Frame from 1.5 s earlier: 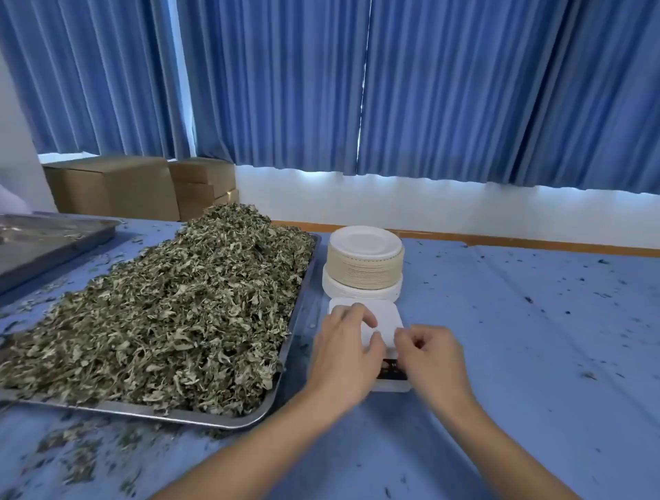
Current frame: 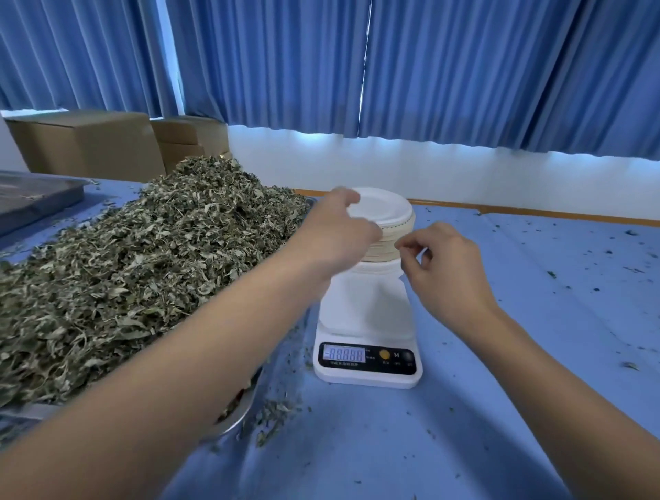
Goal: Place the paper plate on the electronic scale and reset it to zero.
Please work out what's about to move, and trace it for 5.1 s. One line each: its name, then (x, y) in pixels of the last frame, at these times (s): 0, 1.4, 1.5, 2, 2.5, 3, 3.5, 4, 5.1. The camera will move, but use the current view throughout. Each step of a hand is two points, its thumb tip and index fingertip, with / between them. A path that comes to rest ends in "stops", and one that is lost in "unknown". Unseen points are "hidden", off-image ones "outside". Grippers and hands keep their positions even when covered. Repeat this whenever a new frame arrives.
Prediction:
white paper plate: (377, 206) (364, 201) (364, 201) (368, 195) (367, 197) (366, 196) (365, 198) (366, 192) (370, 305)
left hand: (373, 229)/(363, 192) (354, 219)/(361, 221) (354, 218)/(358, 225) (347, 202)/(360, 207) (350, 205)/(362, 208) (348, 205)/(362, 209) (347, 209)/(360, 212) (356, 190)/(358, 194) (335, 342)/(339, 277)
right hand: (408, 251)/(397, 247) (375, 221)/(370, 226) (375, 219)/(370, 224) (378, 204)/(375, 210) (375, 208)/(372, 217) (373, 208)/(370, 217) (393, 210)/(387, 215) (396, 194)/(397, 197) (433, 298)/(421, 309)

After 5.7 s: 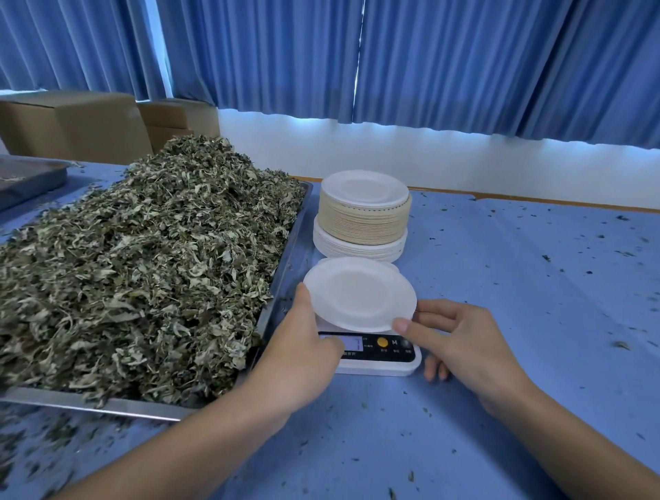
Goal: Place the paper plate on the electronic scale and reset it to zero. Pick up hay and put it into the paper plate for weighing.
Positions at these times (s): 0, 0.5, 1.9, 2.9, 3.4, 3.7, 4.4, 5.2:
handful of dried hay: hidden hidden hidden (274, 206) (373, 270) (365, 275) (352, 283) (352, 283)
left hand: (324, 345)/(335, 289) (332, 328)/(332, 266) (218, 245)/(247, 222) (283, 206)/(281, 189) (367, 274)/(373, 259) (368, 288)/(375, 256) (248, 283)/(260, 261) (287, 237)/(298, 219)
right hand: (396, 319)/(405, 310) (409, 333)/(406, 318) (410, 316)/(410, 315) (423, 307)/(422, 313) (422, 306)/(420, 311) (421, 306)/(421, 311) (422, 308)/(420, 312) (441, 324)/(436, 331)

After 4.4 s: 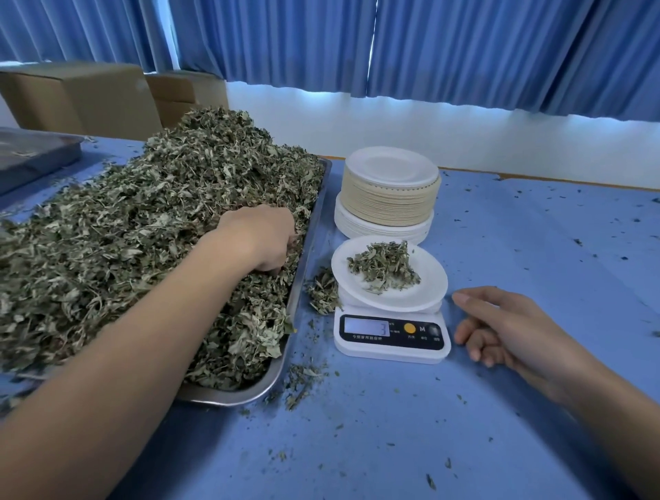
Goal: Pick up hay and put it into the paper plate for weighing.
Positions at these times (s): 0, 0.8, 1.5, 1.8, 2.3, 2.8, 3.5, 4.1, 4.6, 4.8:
handful of dried hay: hidden (319, 204) (392, 214) (388, 244) (388, 244) (388, 244) (388, 244) hidden hidden hidden
handful of dried hay: hidden hidden hidden hidden hidden (297, 247) (311, 213) (392, 265) hidden hidden
left hand: (272, 264)/(283, 241) (315, 217)/(326, 199) (385, 228)/(390, 199) (336, 238)/(401, 211) (279, 270)/(296, 247) (270, 258)/(292, 249) (290, 197)/(305, 196) (406, 257)/(403, 248) (280, 268)/(290, 250) (275, 261)/(282, 261)
right hand: (454, 293)/(451, 297) (472, 310)/(467, 316) (468, 311)/(468, 316) stops

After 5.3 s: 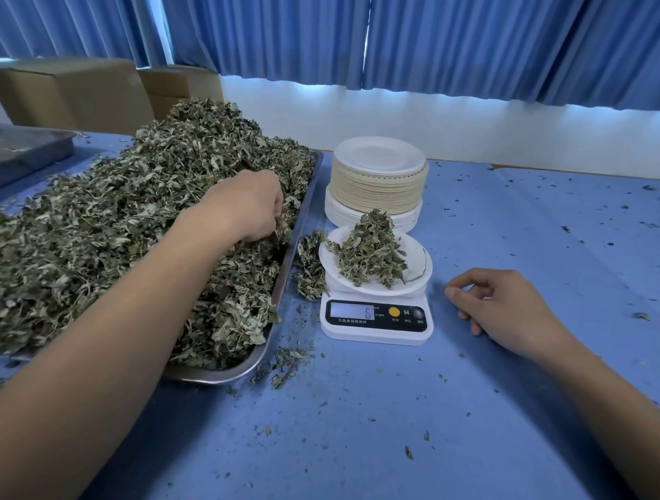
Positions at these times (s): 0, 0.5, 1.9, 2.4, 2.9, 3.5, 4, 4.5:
small clump of dried hay: hidden hidden hidden hidden hidden (380, 224) (374, 210) (369, 192)
left hand: (260, 224)/(274, 221) (253, 190)/(271, 185) (327, 208)/(327, 209) (263, 250)/(275, 252) (322, 221)/(323, 205) (390, 231)/(388, 215) (372, 205)/(372, 194) (363, 190)/(365, 179)

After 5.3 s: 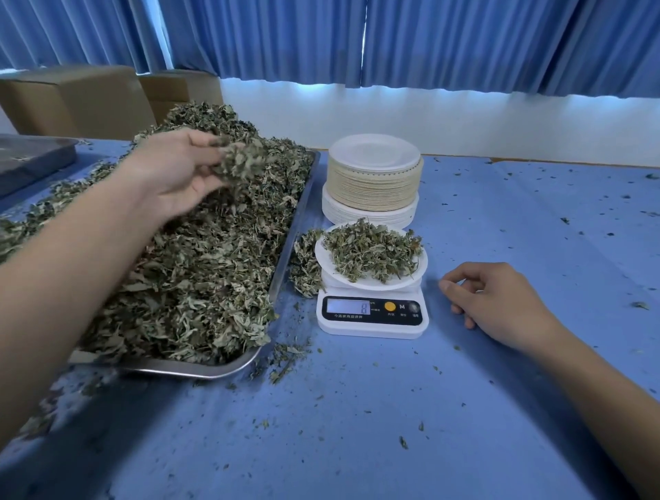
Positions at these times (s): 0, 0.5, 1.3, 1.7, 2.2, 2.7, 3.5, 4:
pinch of dried hay: hidden hidden (379, 237) (360, 203) (347, 204) hidden hidden hidden
left hand: (221, 160)/(226, 146) (249, 231)/(257, 219) (382, 233)/(381, 234) (359, 194)/(361, 189) (342, 202)/(343, 195) (245, 241)/(244, 241) (339, 229)/(335, 226) (357, 242)/(357, 238)

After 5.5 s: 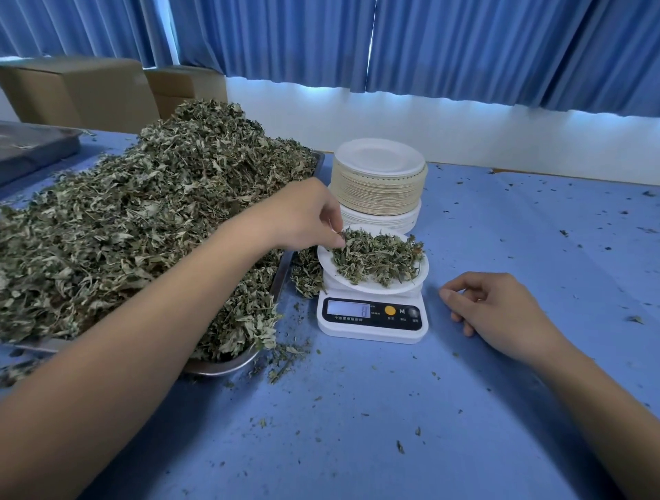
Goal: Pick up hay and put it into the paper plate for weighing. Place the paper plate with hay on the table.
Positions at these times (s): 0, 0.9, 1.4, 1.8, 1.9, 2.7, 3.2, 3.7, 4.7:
white paper plate: (373, 260) (373, 260) (372, 259) (398, 257) (421, 256) (492, 203) (470, 182) (456, 170) hidden
left hand: (345, 242)/(341, 232) (331, 223)/(343, 215) (333, 239)/(324, 241) (360, 246)/(349, 240) (377, 244)/(369, 236) (467, 206)/(473, 203) (459, 175)/(458, 180) (480, 149)/(487, 165) (373, 173)/(376, 179)
right hand: (445, 291)/(444, 302) (444, 291)/(443, 302) (426, 264)/(428, 290) (436, 266)/(444, 275) (454, 264)/(472, 272) (524, 215)/(525, 217) (486, 196)/(491, 194) (477, 160)/(479, 165) (380, 177)/(380, 179)

